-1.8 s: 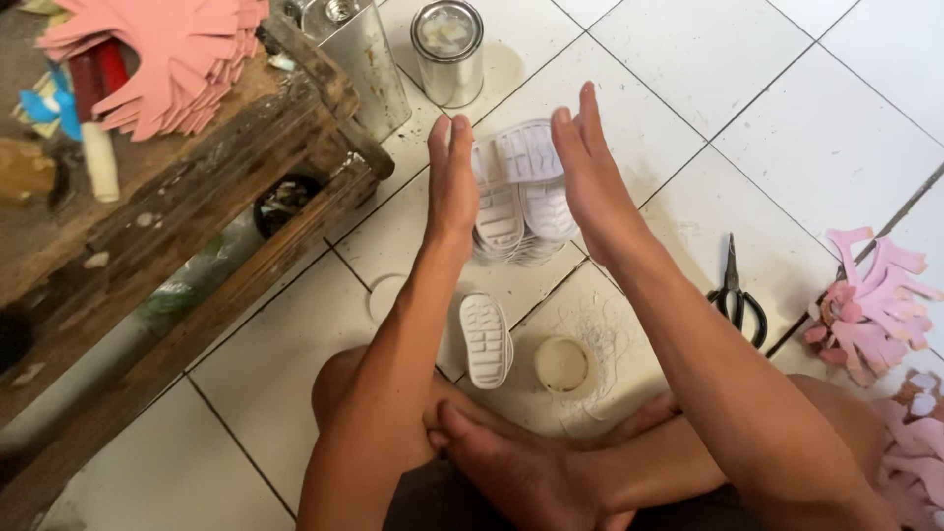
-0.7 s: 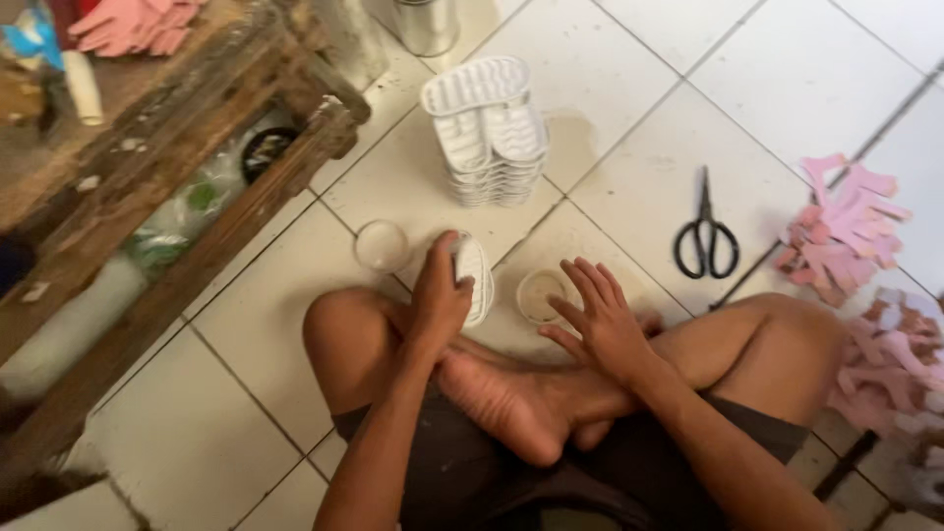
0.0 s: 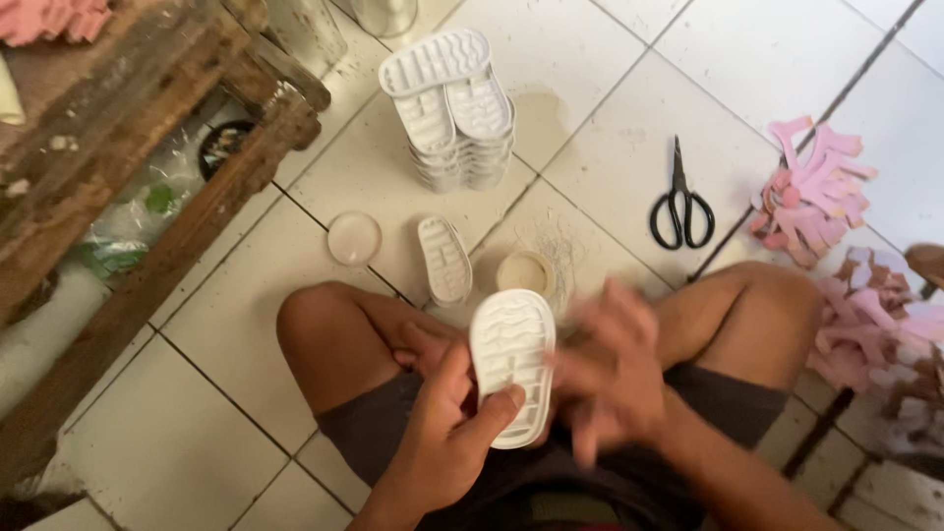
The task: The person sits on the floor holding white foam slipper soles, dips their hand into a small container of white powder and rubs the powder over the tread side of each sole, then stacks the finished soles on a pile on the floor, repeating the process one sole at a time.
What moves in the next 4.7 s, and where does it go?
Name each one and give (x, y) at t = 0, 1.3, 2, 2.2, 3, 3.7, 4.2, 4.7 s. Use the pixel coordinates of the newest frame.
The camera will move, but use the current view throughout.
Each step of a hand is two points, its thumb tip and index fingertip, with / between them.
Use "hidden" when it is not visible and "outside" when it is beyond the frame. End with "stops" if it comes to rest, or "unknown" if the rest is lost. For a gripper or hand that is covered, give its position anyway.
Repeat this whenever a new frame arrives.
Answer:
white foam slipper sole: (512, 367) (501, 362) (544, 351) (514, 317) (470, 324) (501, 319) stops
left hand: (522, 394)/(524, 349) (503, 381)/(489, 317) (539, 367)/(528, 298) (520, 349)/(498, 287) (492, 340)/(445, 287) (465, 308)/(509, 271) (482, 308)/(505, 261) (461, 320)/(481, 258)
right hand: (566, 445)/(547, 347) (571, 392)/(564, 329) (577, 422)/(569, 327) (586, 484)/(558, 377) (529, 460)/(528, 366) (514, 463)/(509, 362) (508, 468)/(497, 356) (524, 447)/(533, 345)

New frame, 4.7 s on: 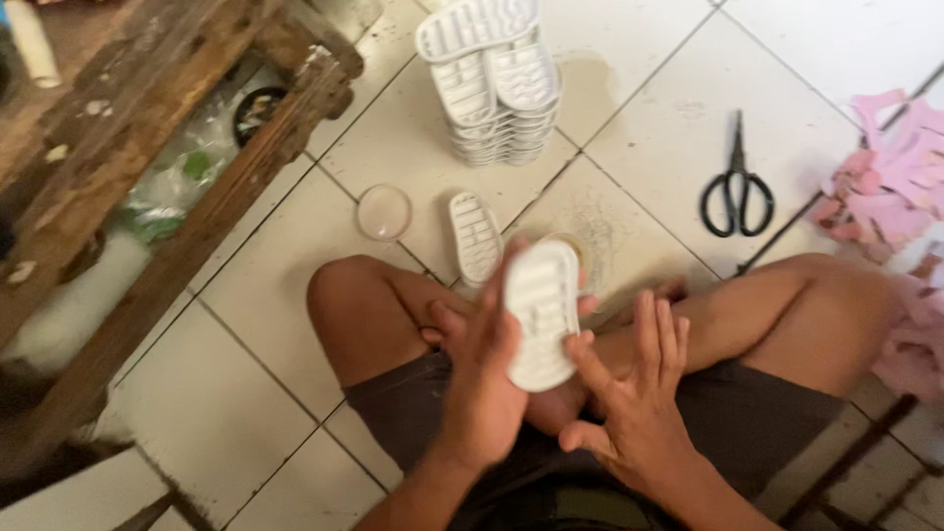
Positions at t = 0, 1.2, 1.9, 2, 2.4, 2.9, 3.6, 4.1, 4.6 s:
white foam slipper sole: (541, 314) (509, 149) (506, 82) stops
white foam slipper sole: (475, 236) (475, 236) (484, 240) (483, 241) (487, 268) (553, 339) (558, 276) (449, 295) (554, 360)
left hand: (498, 312)/(521, 244) (448, 147)/(422, 112) (494, 226)/(454, 167) (491, 237)/(462, 184) (470, 248)/(488, 237) (565, 361)/(565, 296) (577, 310)/(551, 251) (423, 282)/(429, 257) (552, 380)/(554, 305)
right hand: (556, 442)/(571, 337) (595, 142)/(599, 98) (560, 254)/(560, 212) (552, 299)/(552, 248) (574, 299)/(589, 279) (634, 472)/(597, 340) (561, 441)/(574, 342) (552, 299)/(557, 244) (626, 438)/(609, 328)

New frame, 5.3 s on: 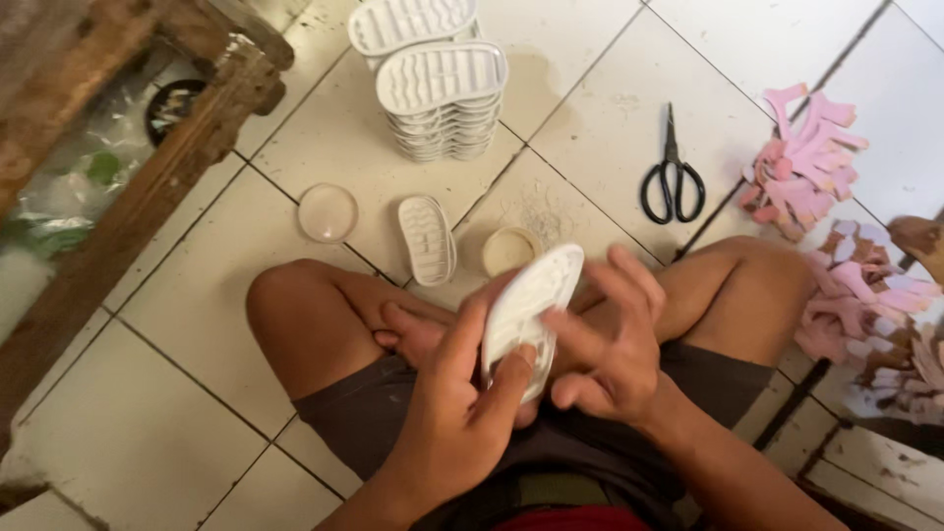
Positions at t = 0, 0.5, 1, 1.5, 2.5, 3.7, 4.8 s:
white foam slipper sole: (529, 324) (513, 291) (474, 284) (534, 322) (511, 360) (395, 54) (395, 54)
white foam slipper sole: (425, 239) (425, 239) (425, 239) (425, 239) (425, 239) (411, 234) (510, 358)
left hand: (519, 354)/(516, 277) (519, 330)/(498, 247) (498, 328)/(462, 259) (494, 313)/(526, 260) (467, 371)/(494, 320) (434, 234)/(386, 186) (509, 388)/(509, 334)
right hand: (553, 399)/(552, 311) (569, 468)/(555, 356) (532, 445)/(528, 347) (506, 387)/(545, 268) (505, 436)/(495, 330) (380, 131)/(454, 0) (574, 430)/(549, 315)

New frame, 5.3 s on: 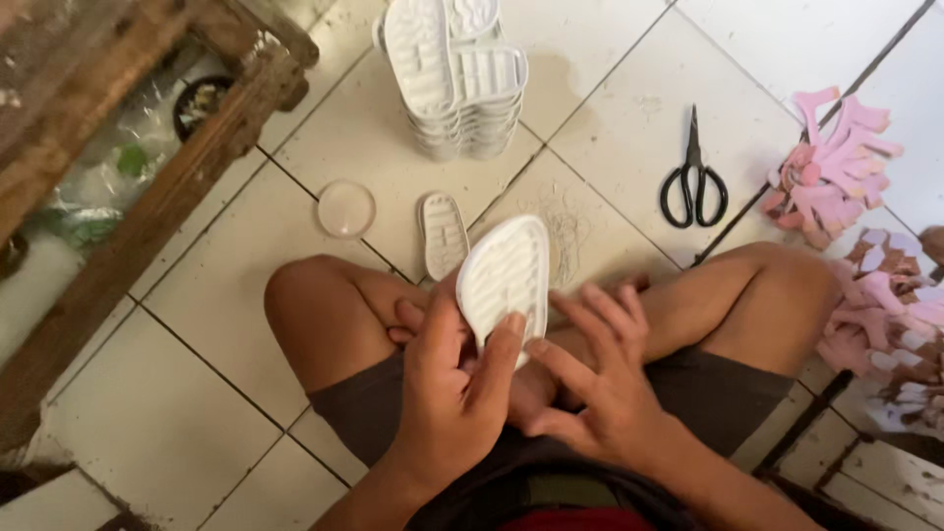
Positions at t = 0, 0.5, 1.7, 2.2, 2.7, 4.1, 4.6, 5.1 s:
white foam slipper sole: (506, 289) (381, 278) (532, 324) (475, 289) (545, 329) (534, 351) (535, 237) (495, 35)
left hand: (517, 328)/(499, 270) (362, 277)/(337, 245) (529, 347)/(519, 275) (509, 326)/(466, 260) (480, 315)/(534, 273) (496, 359)/(512, 298) (491, 283)/(497, 215) (459, 201)/(433, 169)
right hand: (533, 428)/(536, 336) (514, 302)/(517, 244) (597, 475)/(573, 354) (542, 398)/(556, 306) (547, 437)/(528, 324) (541, 414)/(539, 299) (541, 316)/(618, 227) (480, 115)/(564, 9)

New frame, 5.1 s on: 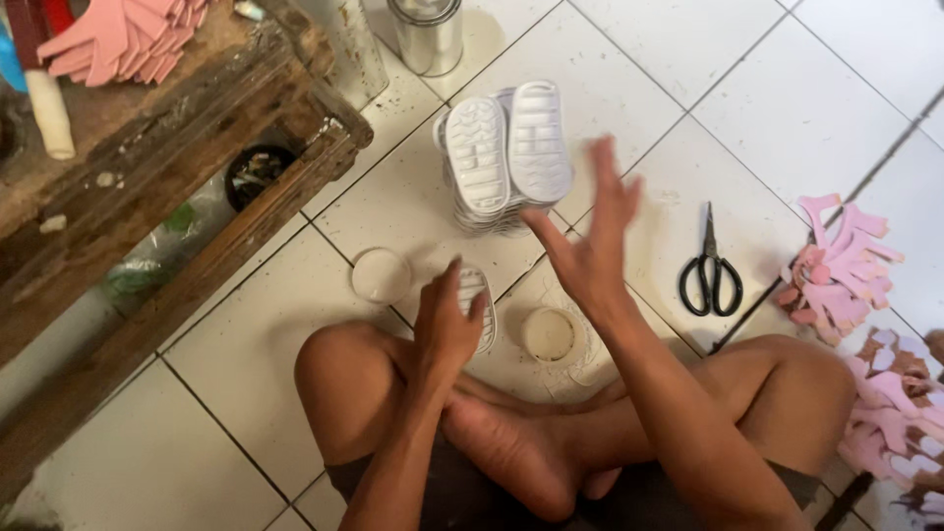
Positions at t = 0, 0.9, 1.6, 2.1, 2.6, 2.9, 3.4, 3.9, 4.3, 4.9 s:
white foam slipper sole: (474, 307) (546, 425) (596, 429) (498, 375) (491, 411) (560, 462) (583, 451) (602, 433) (563, 423) (582, 421)
left hand: (489, 283)/(465, 251) (551, 449)/(542, 381) (597, 455)/(579, 386) (478, 384)/(455, 341) (475, 418)/(482, 375) (554, 489)/(560, 420) (588, 481)/(581, 406) (599, 457)/(583, 382) (587, 458)/(547, 392) (526, 429)/(564, 365)
right hand: (520, 213)/(606, 137) (617, 475)/(603, 393) outside/(626, 460) (559, 409)/(549, 366) (572, 388)/(588, 372) outside/(616, 444) outside/(604, 445) outside/(610, 435) outside/(594, 463) outside/(570, 434)

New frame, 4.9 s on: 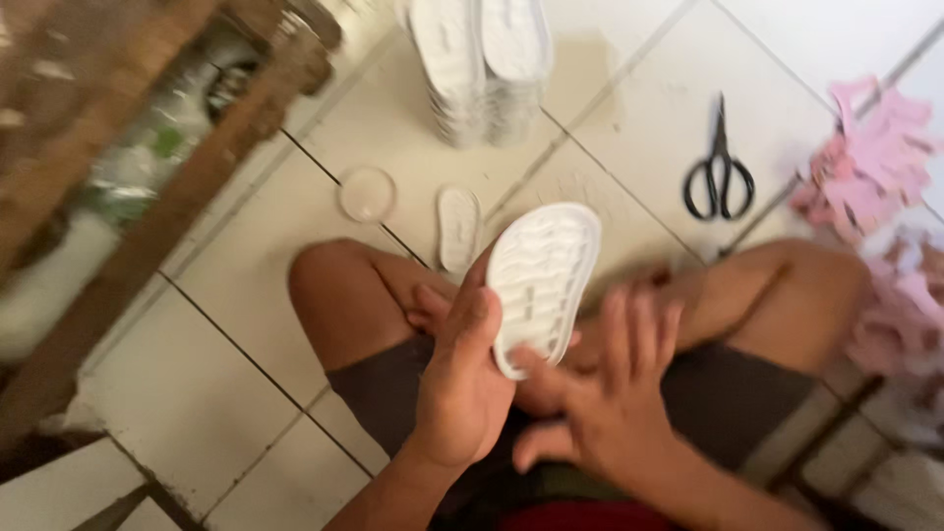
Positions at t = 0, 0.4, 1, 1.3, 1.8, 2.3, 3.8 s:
white foam slipper sole: (540, 289) (568, 323) (563, 349) (544, 356) (536, 256) outside outside
white foam slipper sole: (457, 227) (457, 227) (457, 227) (457, 227) (457, 227) (457, 227) (564, 338)
left hand: (486, 302)/(535, 249) (527, 313)/(555, 266) (525, 378)/(540, 311) (505, 352)/(533, 310) (502, 254)/(509, 216) outside (568, 361)/(569, 299)
right hand: (529, 432)/(547, 322) (530, 392)/(568, 283) (583, 414)/(584, 297) (542, 407)/(541, 304) (676, 244)/(635, 198) outside (609, 468)/(578, 332)

